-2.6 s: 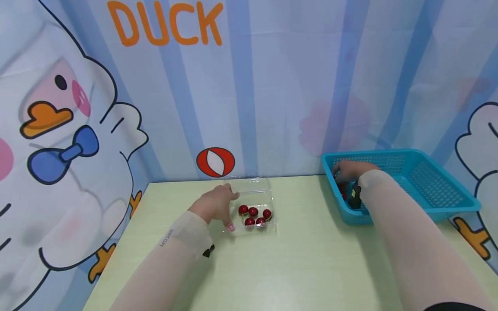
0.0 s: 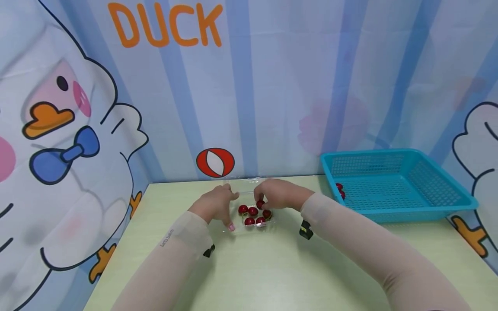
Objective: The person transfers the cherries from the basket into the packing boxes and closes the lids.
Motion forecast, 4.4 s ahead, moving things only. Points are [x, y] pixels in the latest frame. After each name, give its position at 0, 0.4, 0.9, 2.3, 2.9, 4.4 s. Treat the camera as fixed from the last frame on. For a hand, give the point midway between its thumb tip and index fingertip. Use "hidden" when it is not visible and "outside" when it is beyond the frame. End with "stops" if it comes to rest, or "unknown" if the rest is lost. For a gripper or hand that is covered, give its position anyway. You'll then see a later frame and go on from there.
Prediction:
red cherry: [339, 186] [339, 186] [339, 186] [339, 186] hidden [329, 152]
right hand: [259, 203] [257, 204] [257, 197] [328, 173] [327, 182] [316, 159]

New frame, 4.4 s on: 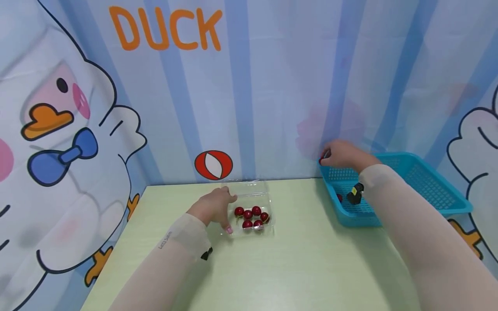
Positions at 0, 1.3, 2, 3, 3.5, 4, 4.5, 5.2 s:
red cherry: [327, 155] [243, 212] [240, 220] stops
red cherry: [339, 198] [339, 198] [339, 198] [339, 198] [339, 198] [337, 187] [335, 174] [275, 191]
right hand: [313, 162] [240, 215] [254, 201] [326, 174] [330, 187] [328, 194] [325, 172] [273, 191]

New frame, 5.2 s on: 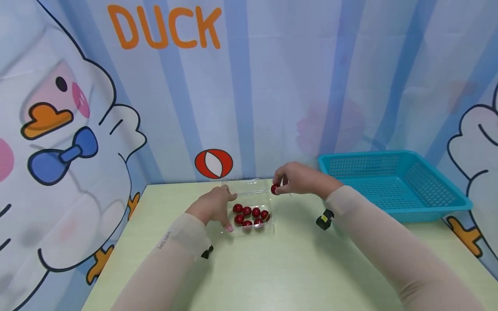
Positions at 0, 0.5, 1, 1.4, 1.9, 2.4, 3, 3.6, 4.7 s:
red cherry: [275, 189] [252, 210] stops
left hand: [237, 208] [237, 208] [239, 203] [226, 191] [225, 193] [225, 183] [226, 185] [228, 199] [228, 201]
right hand: [273, 189] [251, 207] [264, 185] [269, 185] [267, 189] [268, 188] [273, 186] [273, 188] [271, 193]

